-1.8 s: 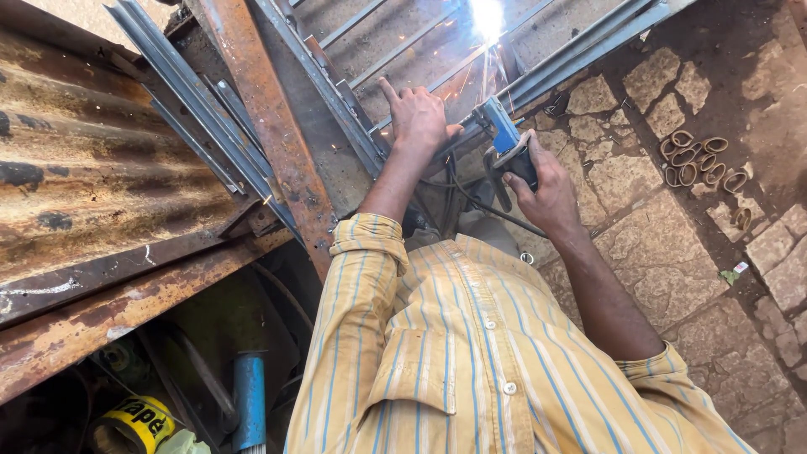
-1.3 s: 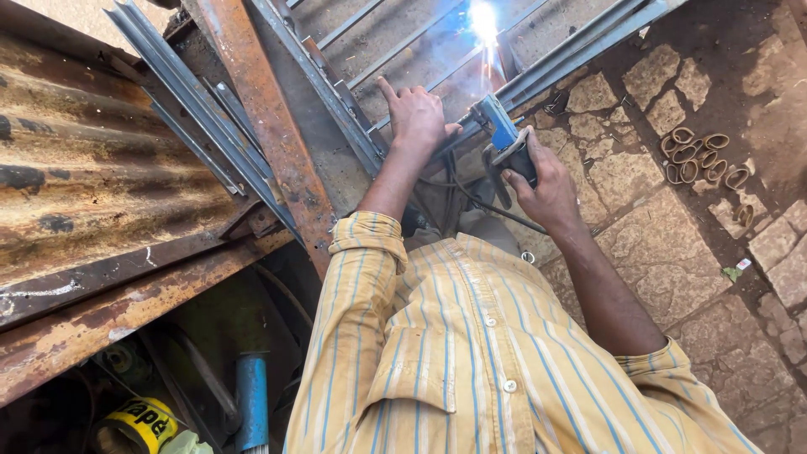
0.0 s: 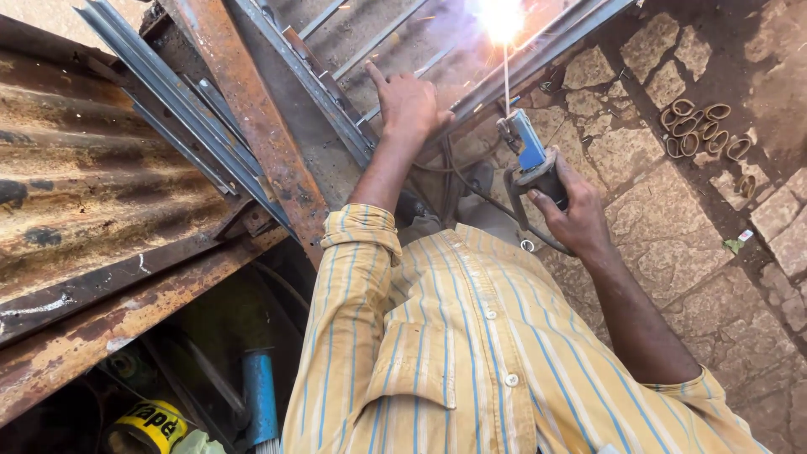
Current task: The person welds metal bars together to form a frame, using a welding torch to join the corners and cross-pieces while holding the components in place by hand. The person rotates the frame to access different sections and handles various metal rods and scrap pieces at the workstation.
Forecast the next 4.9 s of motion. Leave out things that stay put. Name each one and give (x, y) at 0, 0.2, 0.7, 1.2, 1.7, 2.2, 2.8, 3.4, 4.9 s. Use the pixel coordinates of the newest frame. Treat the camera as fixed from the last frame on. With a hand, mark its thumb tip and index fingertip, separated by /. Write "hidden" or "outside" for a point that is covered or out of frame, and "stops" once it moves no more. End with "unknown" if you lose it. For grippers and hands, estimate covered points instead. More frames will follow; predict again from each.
blue and black welding electrode holder: (536, 166) (536, 167) (535, 167) (537, 170) (533, 171) (532, 171) (534, 170) (676, 164) outside
right hand: (530, 196)/(557, 150) (530, 198)/(557, 151) (531, 200)/(558, 152) (533, 199)/(558, 151) (532, 199)/(555, 152) (531, 199)/(555, 152) (534, 199)/(557, 151) (684, 165)/(662, 150) outside

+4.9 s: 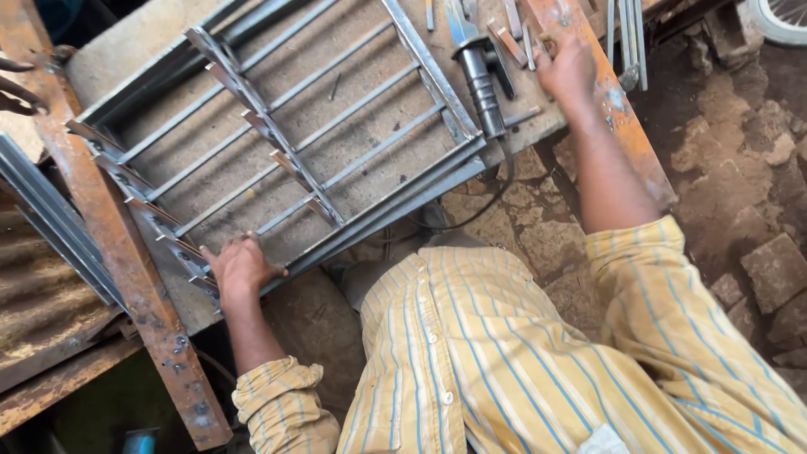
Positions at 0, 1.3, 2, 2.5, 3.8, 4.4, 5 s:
short grey metal bar: hidden hidden (536, 32) (584, 51) (468, 245) stops
short grey metal bar: hidden hidden hidden (580, 46) (476, 238) (571, 129) (573, 170)
left hand: (291, 275)/(252, 234) (294, 278)/(260, 235) (293, 275)/(258, 238) (290, 275)/(258, 240) (468, 255)/(466, 243) (454, 265)/(453, 239) (471, 272)/(470, 249)
right hand: (532, 53)/(542, 40) (540, 55)/(545, 50) (545, 16)/(555, 18) (614, 41)/(593, 35) (483, 241)/(476, 239) (582, 145)/(572, 132) (575, 183)/(575, 172)

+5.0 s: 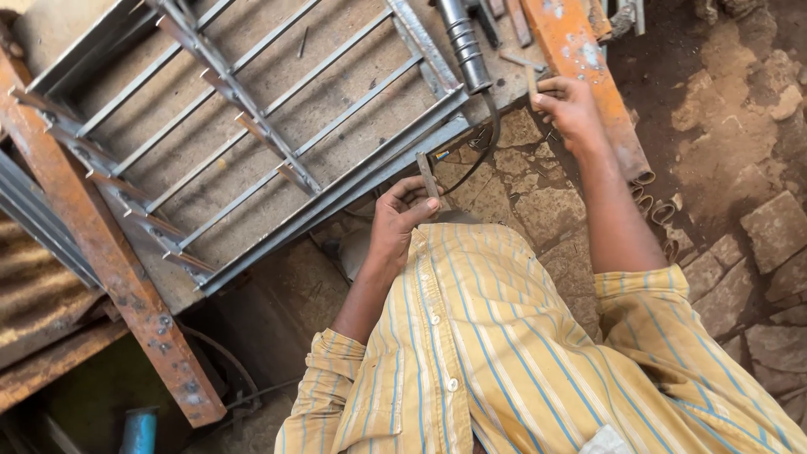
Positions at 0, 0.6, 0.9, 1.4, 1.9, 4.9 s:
short grey metal bar: (429, 179) (416, 187) (412, 189) (406, 194) (389, 181) (546, 76)
short grey metal bar: (532, 86) (508, 64) stops
left hand: (435, 203)/(432, 181) (427, 204)/(421, 192) (424, 203)/(416, 196) (417, 208)/(416, 195) (401, 195)/(395, 182) (568, 80)/(553, 82)
right hand: (535, 97)/(533, 86) (566, 62)/(567, 46) (601, 70)/(626, 45) (580, 116)/(635, 74) (598, 114)/(651, 73) unknown

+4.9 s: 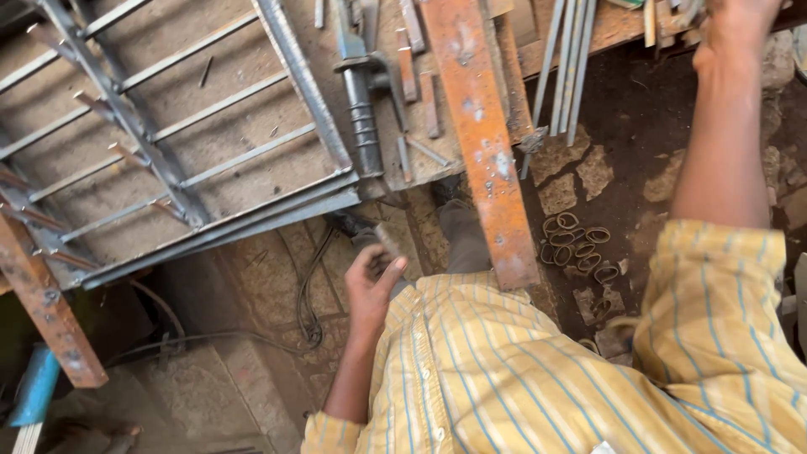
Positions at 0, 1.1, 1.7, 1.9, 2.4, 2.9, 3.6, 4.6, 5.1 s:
blue and black welding electrode holder: (358, 96) (358, 96) (358, 96) (358, 96) (358, 96) (358, 96) (445, 121) (357, 136) (324, 239)
short grey metal bar: (388, 245) (417, 261) (413, 294) (388, 299) (359, 328) (332, 353) (236, 443) (63, 386) (69, 335)
short grey metal bar: hidden (427, 244) (409, 298) (393, 303) (342, 327) (327, 369) (241, 453) hidden hidden
left hand: (404, 260)/(396, 250) (414, 284)/(392, 248) (403, 294)/(390, 267) (383, 295)/(384, 277) (346, 319)/(356, 320) (332, 361)/(333, 345) (242, 447)/(238, 436) (71, 390)/(67, 383) (81, 335)/(71, 328)

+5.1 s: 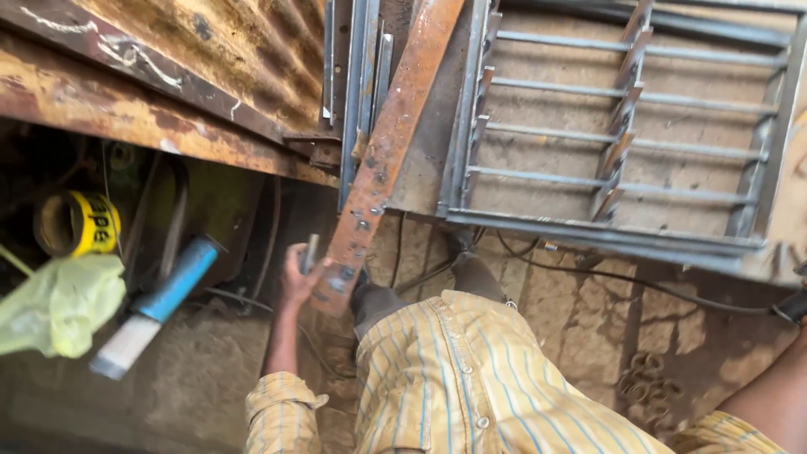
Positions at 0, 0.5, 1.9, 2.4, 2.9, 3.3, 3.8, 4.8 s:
blue and black welding electrode holder: (794, 305) (660, 384) (524, 395) (475, 385) (454, 225) (452, 137) (453, 149) (429, 120)
short grey metal bar: (310, 253) hidden hidden (465, 21) (464, 32) (460, 26) (463, 36) (461, 35)
left hand: (331, 261)/(311, 247) (433, 230)/(423, 221) (405, 44)/(403, 42) (448, 34)/(446, 37) (443, 29)/(441, 26) (439, 24)/(437, 37) (443, 33)/(440, 45) (437, 34)/(436, 42)
right hand: (794, 268)/(802, 255) (673, 368)/(683, 358) (507, 378)/(527, 387) (457, 376)/(495, 388) (424, 237)/(499, 222) (420, 152)/(463, 158) (426, 163)/(464, 174) (404, 139)/(444, 149)

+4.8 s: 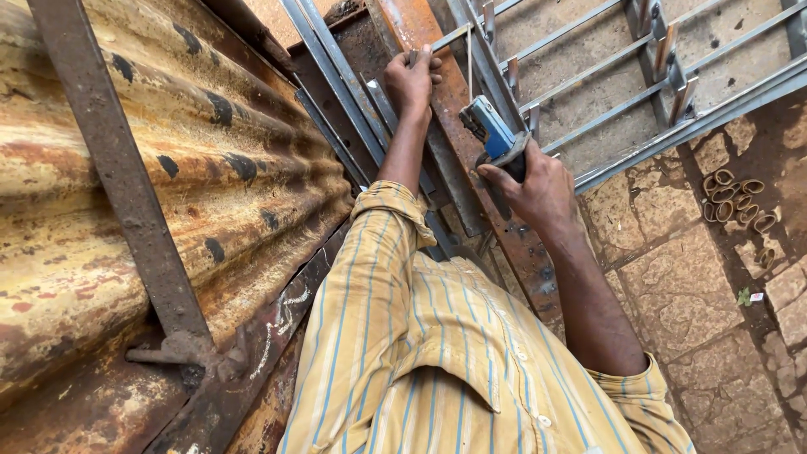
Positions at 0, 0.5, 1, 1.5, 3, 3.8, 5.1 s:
blue and black welding electrode holder: (502, 145) (499, 132) (500, 133) (502, 134) (501, 146) (502, 142) (519, 133)
right hand: (484, 173)/(515, 159) (479, 157)/(515, 143) (481, 155)/(516, 139) (479, 158)/(519, 138) (477, 165)/(521, 133) (474, 162)/(523, 124) (507, 129)/(510, 136)

